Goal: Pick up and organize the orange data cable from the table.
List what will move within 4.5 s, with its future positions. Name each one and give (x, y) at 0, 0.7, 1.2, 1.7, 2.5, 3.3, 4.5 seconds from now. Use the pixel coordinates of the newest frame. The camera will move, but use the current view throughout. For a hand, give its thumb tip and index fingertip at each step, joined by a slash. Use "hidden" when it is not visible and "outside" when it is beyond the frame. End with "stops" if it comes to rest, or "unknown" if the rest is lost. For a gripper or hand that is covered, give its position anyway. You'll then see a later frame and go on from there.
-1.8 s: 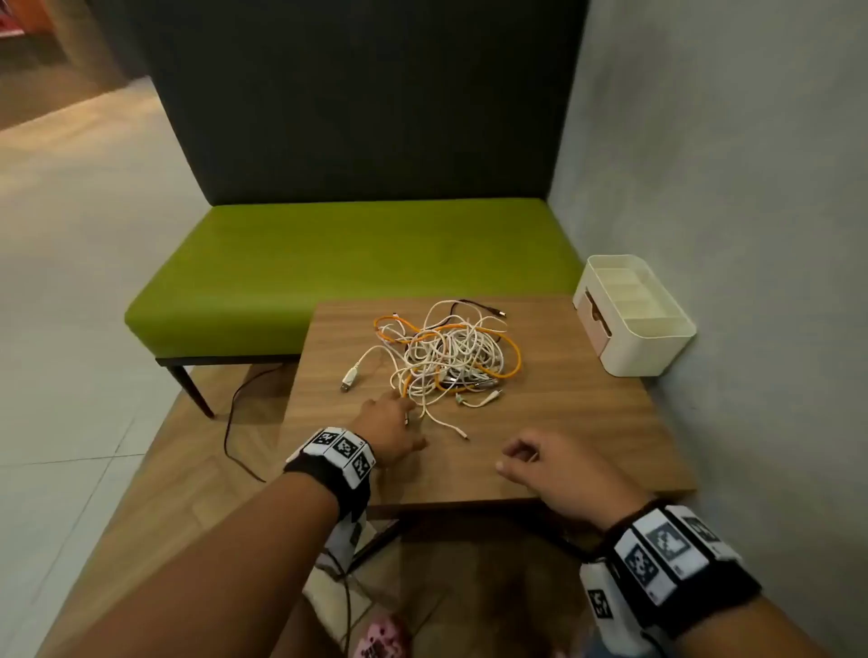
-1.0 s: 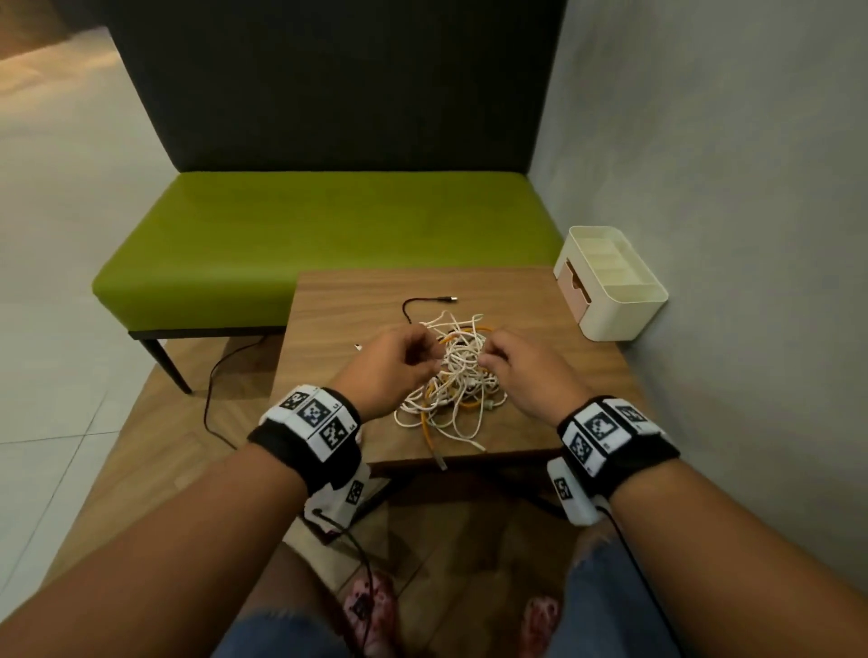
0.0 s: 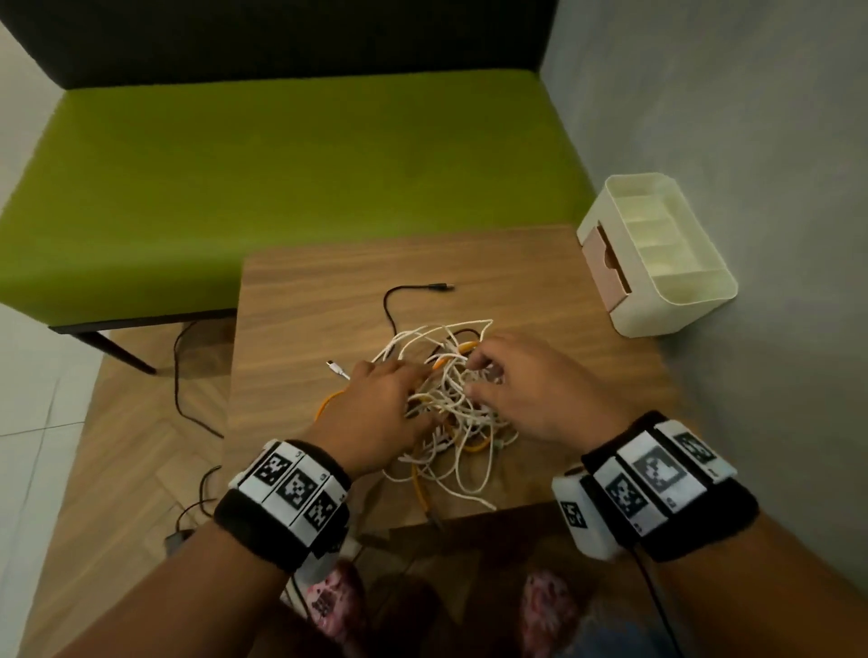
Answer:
orange data cable: (434, 369) (386, 410) (401, 390) (483, 392) (483, 392) (470, 349) (474, 343)
tangle of white and black cables: (448, 396) (435, 397) (444, 385) (495, 398) (496, 394) (496, 361) (489, 351)
left hand: (442, 411)/(435, 363) (367, 512)/(319, 489) (417, 466)/(398, 469) (445, 421)/(428, 420) (512, 470)/(519, 453) (510, 426)/(500, 413) (508, 434)/(532, 391)
right hand: (462, 379)/(464, 363) (444, 422)/(452, 371) (414, 465)/(397, 410) (557, 484)/(547, 456) (519, 456)/(515, 443) (557, 400)/(541, 370) (523, 407)/(522, 400)

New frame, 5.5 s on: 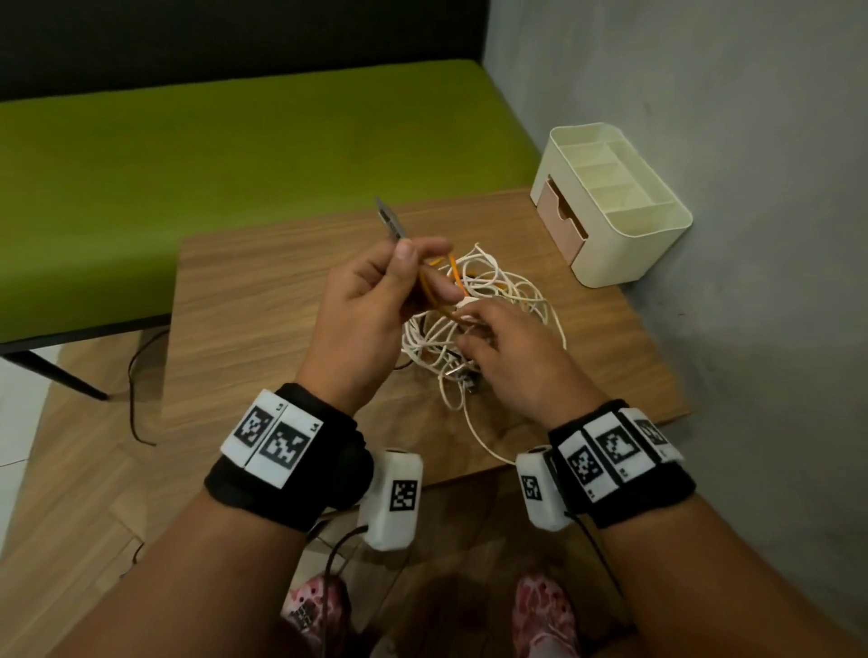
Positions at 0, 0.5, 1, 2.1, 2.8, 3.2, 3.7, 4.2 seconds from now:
orange data cable: (441, 288) (443, 290) (446, 288) (439, 282) (456, 288) (429, 297) (424, 307) (462, 292)
tangle of white and black cables: (475, 319) (473, 330) (448, 328) (453, 324) (460, 330) (484, 318) (471, 319) (466, 334)
left hand: (409, 248)/(445, 249) (382, 223)/(416, 272) (440, 297)/(447, 319) (394, 261)/(399, 271) (466, 309)/(465, 320) (412, 254)/(395, 296) (386, 297)/(382, 321) (453, 304)/(447, 325)
right hand: (457, 335)/(455, 306) (428, 343)/(438, 349) (452, 302)/(446, 298) (459, 318)/(448, 303) (460, 313)/(445, 302) (482, 326)/(476, 321) (472, 317)/(464, 307) (461, 317)/(453, 310)

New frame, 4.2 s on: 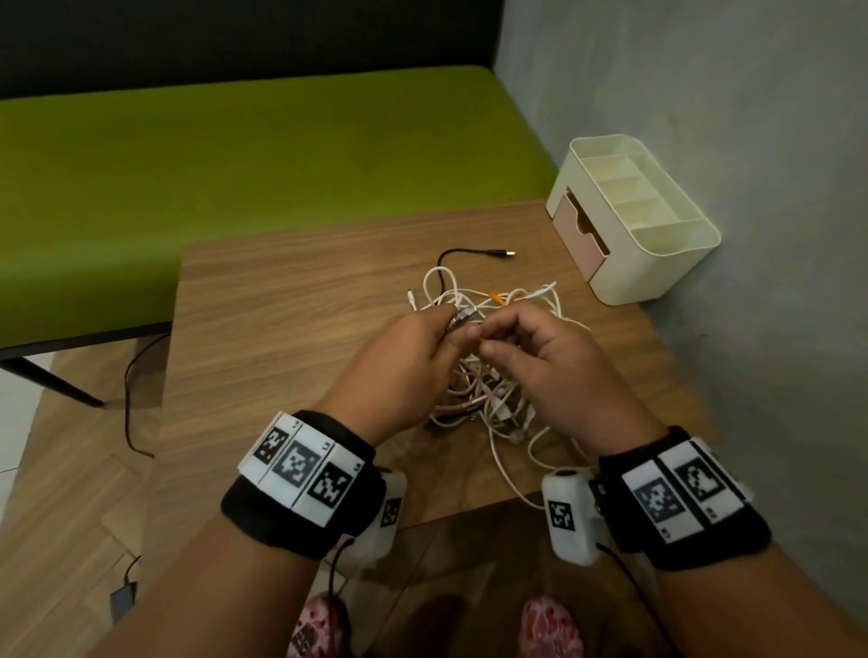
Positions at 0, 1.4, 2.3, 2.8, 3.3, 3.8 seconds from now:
orange data cable: (486, 315) (404, 334) (425, 350) (431, 407) (392, 344) (415, 431)
tangle of white and black cables: (488, 360) (490, 352) (480, 349) (481, 358) (481, 349) (473, 368)
left hand: (475, 327)/(468, 350) (386, 290)/(384, 317) (405, 265)/(423, 316) (455, 304)/(454, 346) (363, 296)/(371, 312) (479, 340)/(483, 352)
right hand: (483, 341)/(475, 333) (515, 311)/(500, 299) (486, 330)/(486, 314) (486, 349)/(467, 337) (502, 318)/(485, 301) (481, 324)/(466, 306)

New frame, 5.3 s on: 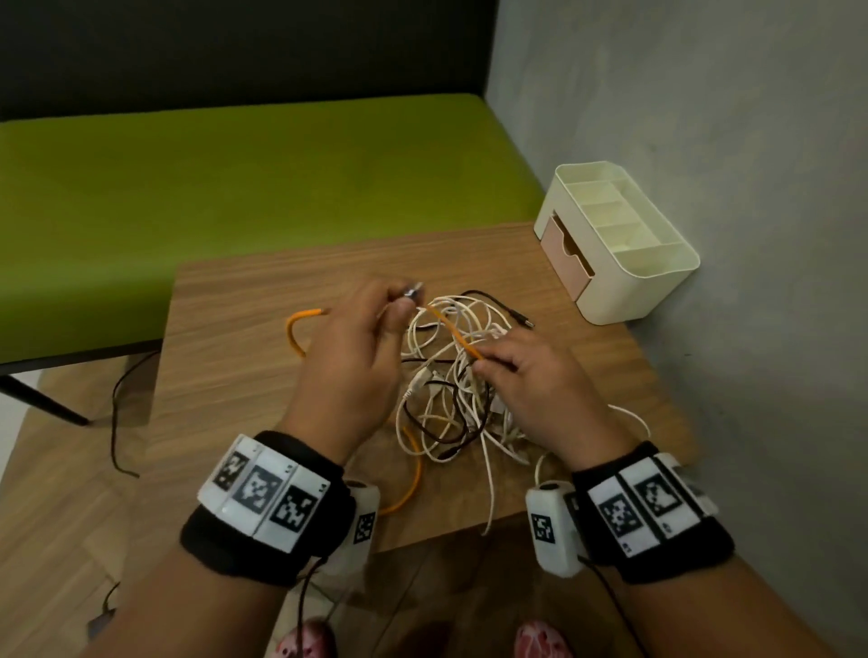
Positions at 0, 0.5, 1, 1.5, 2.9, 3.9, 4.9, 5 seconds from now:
orange data cable: (414, 414) (421, 455) (401, 453) (398, 594) (432, 482) (448, 454) (463, 449) (464, 449)
white USB data cable: hidden hidden hidden hidden (494, 383) (506, 353) (469, 346) (470, 347)
tangle of white and black cables: (458, 373) (458, 383) (450, 391) (505, 471) (475, 382) (480, 382) (468, 385) (468, 385)
left hand: (405, 301)/(423, 298) (434, 310)/(432, 352) (416, 321)/(417, 361) (466, 350)/(489, 393) (439, 355)/(462, 371) (450, 352)/(462, 346) (471, 358)/(481, 335) (471, 359)/(482, 341)
right hand: (478, 355)/(467, 339) (469, 356)/(462, 353) (461, 364)/(452, 349) (427, 636)/(426, 629) (494, 380)/(490, 366) (509, 350)/(500, 334) (476, 373)/(468, 352) (478, 374)/(467, 355)

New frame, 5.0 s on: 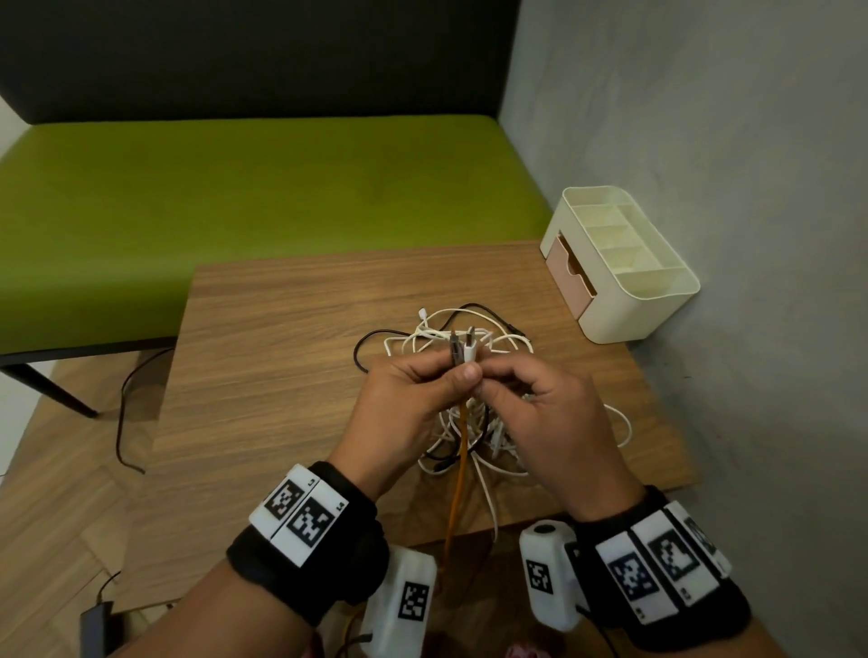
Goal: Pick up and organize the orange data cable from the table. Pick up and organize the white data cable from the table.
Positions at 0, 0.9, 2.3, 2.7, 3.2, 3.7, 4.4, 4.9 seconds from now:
orange data cable: (460, 454) (423, 469) (399, 493) (425, 487) (421, 484) (419, 500) (420, 500) (412, 498)
white USB data cable: (471, 357) (428, 346) (463, 331) (481, 338) (475, 310) (487, 346) (467, 353) (474, 355)
tangle of white and black cables: (468, 393) (465, 408) (477, 420) (489, 422) (489, 422) (489, 422) (473, 437) (473, 421)
left hand: (471, 368)/(483, 351) (392, 313)/(414, 343) (451, 336)/(454, 324) (483, 344)/(483, 354) (445, 334)/(450, 354) (461, 382)/(458, 400) (488, 355)/(490, 367) (476, 358)/(471, 385)
right hand: (477, 383)/(468, 364) (485, 360)/(478, 346) (486, 353)/(484, 343) (496, 338)/(487, 333) (504, 349)/(505, 298) (524, 331)/(530, 310) (465, 372)/(462, 360) (459, 374)/(475, 353)

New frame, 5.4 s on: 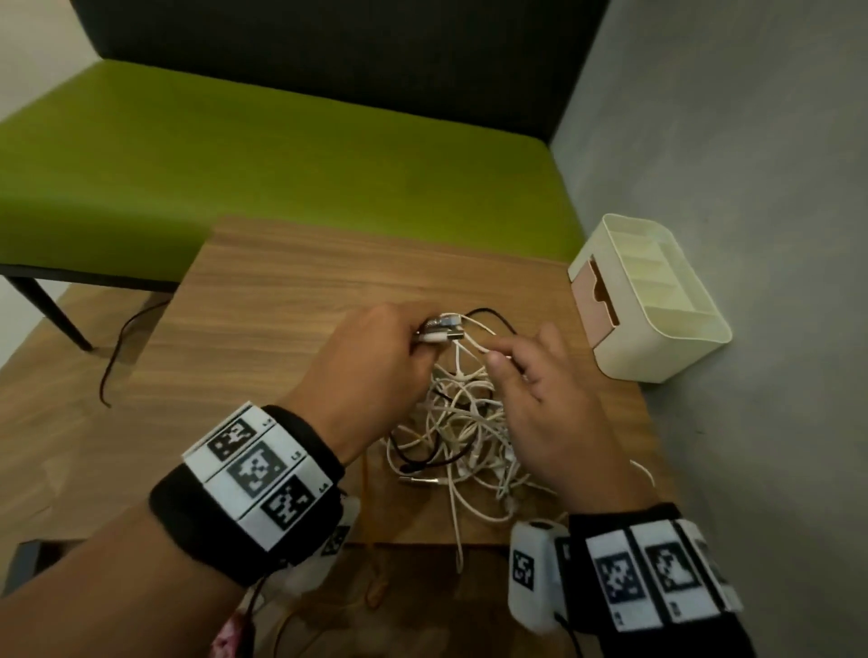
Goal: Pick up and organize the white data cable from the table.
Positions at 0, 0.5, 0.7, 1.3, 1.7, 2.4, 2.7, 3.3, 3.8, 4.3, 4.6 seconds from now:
orange data cable: (368, 502) (382, 464) (389, 463) (367, 456) (399, 435) (354, 482) (330, 565) (341, 465) (381, 418) (314, 560) (377, 436)
white USB data cable: (468, 339) (471, 336) (474, 324) (473, 287) (466, 287) (498, 297) (489, 293) (475, 269) (489, 244) (483, 291) (500, 288)
tangle of white and black cables: (464, 421) (464, 421) (464, 421) (466, 411) (464, 412) (471, 392) (467, 407) (476, 389) (464, 396) stops
left hand: (447, 333)/(457, 333) (472, 344)/(488, 364) (479, 326)/(465, 348) (453, 288)/(445, 269) (489, 280)/(498, 295) (433, 238)/(422, 265) (490, 300)/(470, 338) (432, 246)/(413, 281) (477, 207)/(473, 251) (492, 258)/(485, 277) (496, 293)/(482, 322)
right hand: (487, 352)/(470, 343) (489, 335)/(476, 324) (494, 327)/(486, 332) (520, 331)/(514, 330) (496, 312)/(499, 313) (533, 296)/(530, 291) (508, 290)/(505, 282) (540, 286)/(532, 268) (503, 318)/(493, 327) (510, 308)/(505, 310) (504, 299)/(506, 294)

